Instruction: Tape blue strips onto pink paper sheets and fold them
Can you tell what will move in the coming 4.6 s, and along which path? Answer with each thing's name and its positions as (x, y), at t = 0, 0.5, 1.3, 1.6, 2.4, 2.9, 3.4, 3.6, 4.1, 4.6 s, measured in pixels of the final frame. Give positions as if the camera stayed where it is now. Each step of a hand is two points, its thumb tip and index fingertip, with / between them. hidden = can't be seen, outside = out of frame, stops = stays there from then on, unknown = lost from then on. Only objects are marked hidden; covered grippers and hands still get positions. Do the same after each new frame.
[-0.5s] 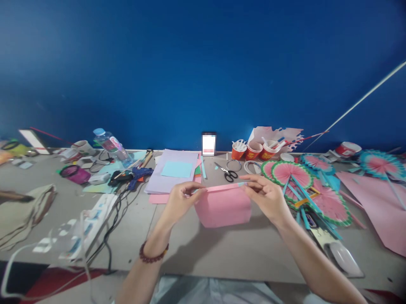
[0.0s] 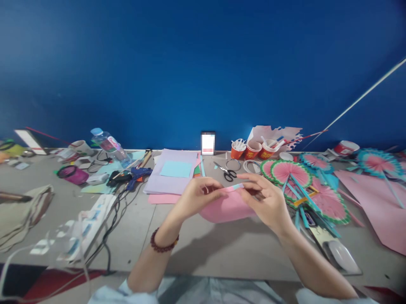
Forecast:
pink paper sheet with blue strips: (228, 206) (232, 209) (229, 208) (232, 200) (217, 171) (218, 181) stops
left hand: (228, 190)/(227, 196) (228, 187)/(223, 196) (227, 187)/(226, 196) (213, 186)/(212, 192) (211, 192)/(212, 193) (207, 202)/(210, 202) (208, 195)/(210, 195) stops
right hand: (239, 190)/(237, 178) (236, 188)/(232, 175) (233, 183)/(234, 187) (243, 179)/(244, 181) (238, 189)/(233, 189) (235, 199)/(231, 201) (234, 196)/(233, 197) stops

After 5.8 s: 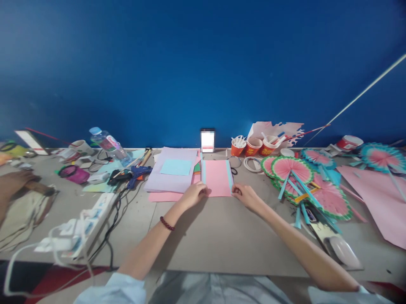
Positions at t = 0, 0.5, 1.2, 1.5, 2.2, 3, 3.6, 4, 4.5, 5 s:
left hand: (207, 193)/(207, 195) (206, 195)/(207, 198) (205, 198)/(206, 201) (217, 196)/(215, 197) (226, 195)/(227, 195) stops
right hand: (234, 194)/(232, 194) (234, 197)/(228, 197) (235, 199)/(229, 198) (234, 196)/(230, 198) (233, 195)/(232, 196) (234, 194)/(233, 195) (236, 193)/(232, 196) (235, 194)/(233, 196) (234, 195)/(232, 195) (235, 206)/(229, 198)

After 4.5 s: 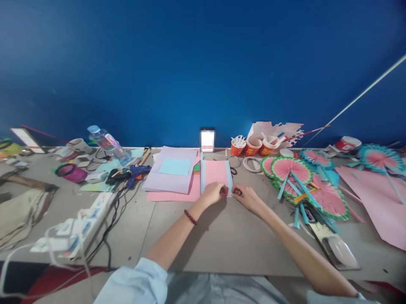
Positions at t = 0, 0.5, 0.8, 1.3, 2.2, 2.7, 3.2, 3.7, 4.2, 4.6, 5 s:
left hand: (223, 194)/(226, 195) (224, 195)/(226, 196) (222, 193)/(226, 195) (220, 194)/(224, 196) (220, 194)/(222, 197) (217, 194)/(218, 196) (215, 193)/(217, 196) (214, 193)/(216, 195) (215, 194)/(215, 195) (215, 195)/(213, 195) (211, 194)/(211, 196)
right hand: (234, 195)/(232, 195) (235, 206)/(229, 199) (233, 209)/(228, 201) (235, 209)/(227, 199) (232, 209)/(224, 198) (232, 208)/(224, 198) (231, 208)/(223, 199) (231, 208)/(224, 199) (231, 209)/(222, 199) (230, 207)/(221, 199) (225, 209)/(218, 197)

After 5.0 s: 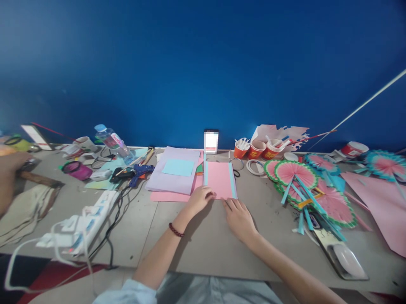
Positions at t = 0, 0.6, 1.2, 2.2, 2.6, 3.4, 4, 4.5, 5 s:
left hand: (215, 195)/(215, 197) (213, 195)/(213, 196) (211, 196)/(211, 196) (205, 193)/(208, 195) (205, 194)/(208, 195) (213, 205)/(217, 203) (217, 214)/(222, 198) stops

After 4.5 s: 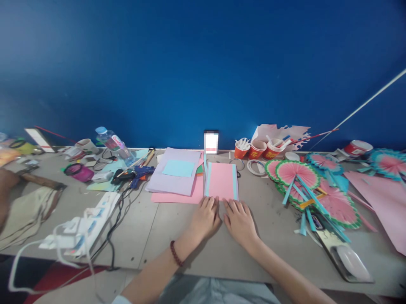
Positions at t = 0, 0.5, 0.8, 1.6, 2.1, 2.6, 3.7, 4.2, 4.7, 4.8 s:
left hand: (216, 214)/(221, 199) (215, 215)/(220, 201) (216, 215)/(220, 202) (217, 203)/(220, 205) (217, 208)/(220, 206) (222, 225)/(224, 209) (222, 223)/(228, 205) stops
right hand: (226, 213)/(223, 201) (227, 213)/(224, 202) (228, 211)/(225, 200) (231, 216)/(226, 206) (230, 218)/(227, 207) (231, 218)/(227, 207) (236, 218)/(229, 207) (236, 219)/(231, 206) (241, 221)/(233, 205) (241, 221)/(233, 206)

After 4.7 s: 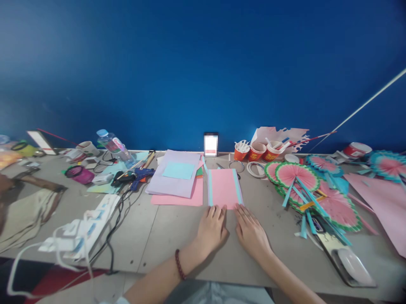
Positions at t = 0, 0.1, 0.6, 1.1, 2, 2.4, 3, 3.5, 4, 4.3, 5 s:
pink paper sheet with blue strips: (224, 187) (223, 187) (224, 188) (223, 187) (224, 189) (223, 189) (222, 211) (229, 228) (225, 229) (219, 185) (218, 186)
left hand: (223, 226)/(227, 206) (223, 226)/(227, 206) (222, 226)/(226, 206) (222, 226)/(225, 206) (216, 209)/(218, 210) (218, 207)/(214, 213) (206, 202)/(201, 207) (208, 210)/(207, 215) (211, 201)/(206, 209) (211, 169)/(214, 171) (211, 204)/(212, 204)
right hand: (241, 223)/(233, 208) (241, 223)/(233, 208) (240, 222)/(233, 208) (240, 222)/(234, 208) (232, 213)/(231, 214) (226, 212)/(222, 214) (219, 193)/(213, 183) (222, 195)/(224, 197) (226, 194)/(232, 196) (232, 167)/(233, 169) (236, 204)/(232, 204)

